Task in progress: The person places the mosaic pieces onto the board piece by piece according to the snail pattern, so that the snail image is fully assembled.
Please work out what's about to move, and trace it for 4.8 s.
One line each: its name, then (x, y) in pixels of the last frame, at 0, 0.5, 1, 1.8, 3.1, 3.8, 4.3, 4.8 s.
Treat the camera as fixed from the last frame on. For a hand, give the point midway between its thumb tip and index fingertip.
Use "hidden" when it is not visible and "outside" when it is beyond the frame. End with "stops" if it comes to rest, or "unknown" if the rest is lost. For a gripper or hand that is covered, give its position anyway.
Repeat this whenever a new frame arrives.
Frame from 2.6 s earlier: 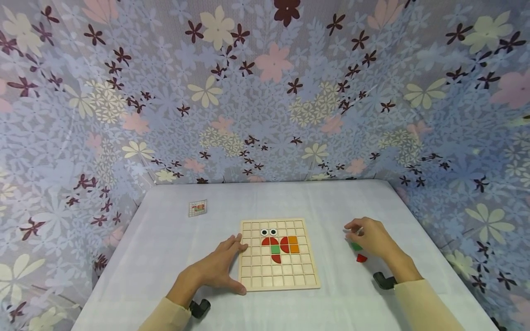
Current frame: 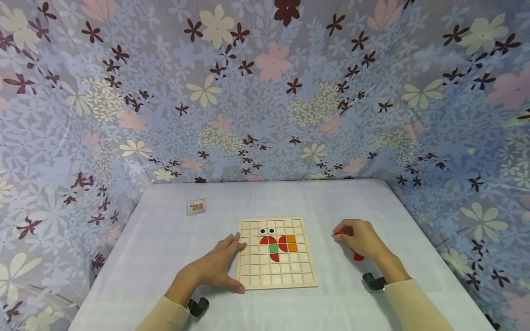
red quarter-circle mosaic piece: (338, 234) (323, 234) (310, 234) (299, 237) stops
right hand: (340, 235) (327, 235) (315, 233) (303, 235) (305, 237) (313, 239) (337, 245) (359, 256)

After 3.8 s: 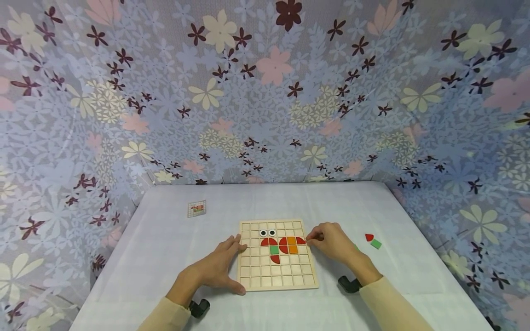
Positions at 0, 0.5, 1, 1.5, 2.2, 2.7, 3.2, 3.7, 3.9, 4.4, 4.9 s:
red quarter-circle mosaic piece: (360, 259) (360, 259) (360, 259) (358, 258) (359, 258) (356, 258) (344, 256) (322, 252) (315, 251) (306, 248) (303, 249)
right hand: (313, 241) (337, 246) (360, 257) (361, 259) (359, 258) (355, 259) (344, 257) (324, 254) (317, 252) (308, 252) (310, 249)

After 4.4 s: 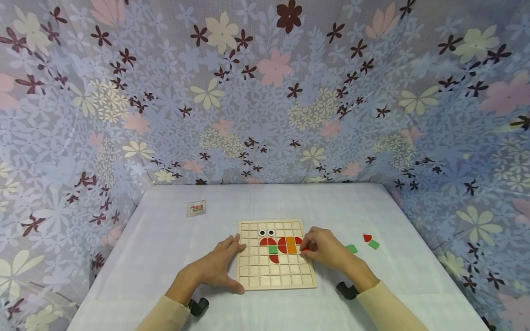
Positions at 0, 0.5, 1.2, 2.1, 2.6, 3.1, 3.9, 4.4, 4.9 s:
right hand: (307, 252) (309, 248) (309, 248) (308, 248) (322, 247) (345, 251) (355, 251) (355, 251) (351, 252)

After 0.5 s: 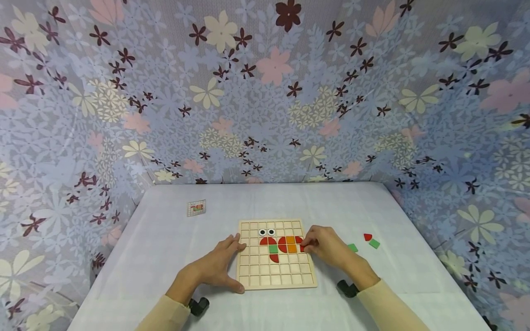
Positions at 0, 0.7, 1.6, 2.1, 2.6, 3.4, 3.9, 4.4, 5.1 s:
green square mosaic piece: (352, 247) (352, 247) (352, 247) (352, 247) (352, 247) (352, 249) (352, 249) (349, 249) (332, 250)
right hand: (309, 248) (309, 248) (308, 248) (322, 246) (345, 250) (355, 250) (355, 250) (351, 251) (335, 251)

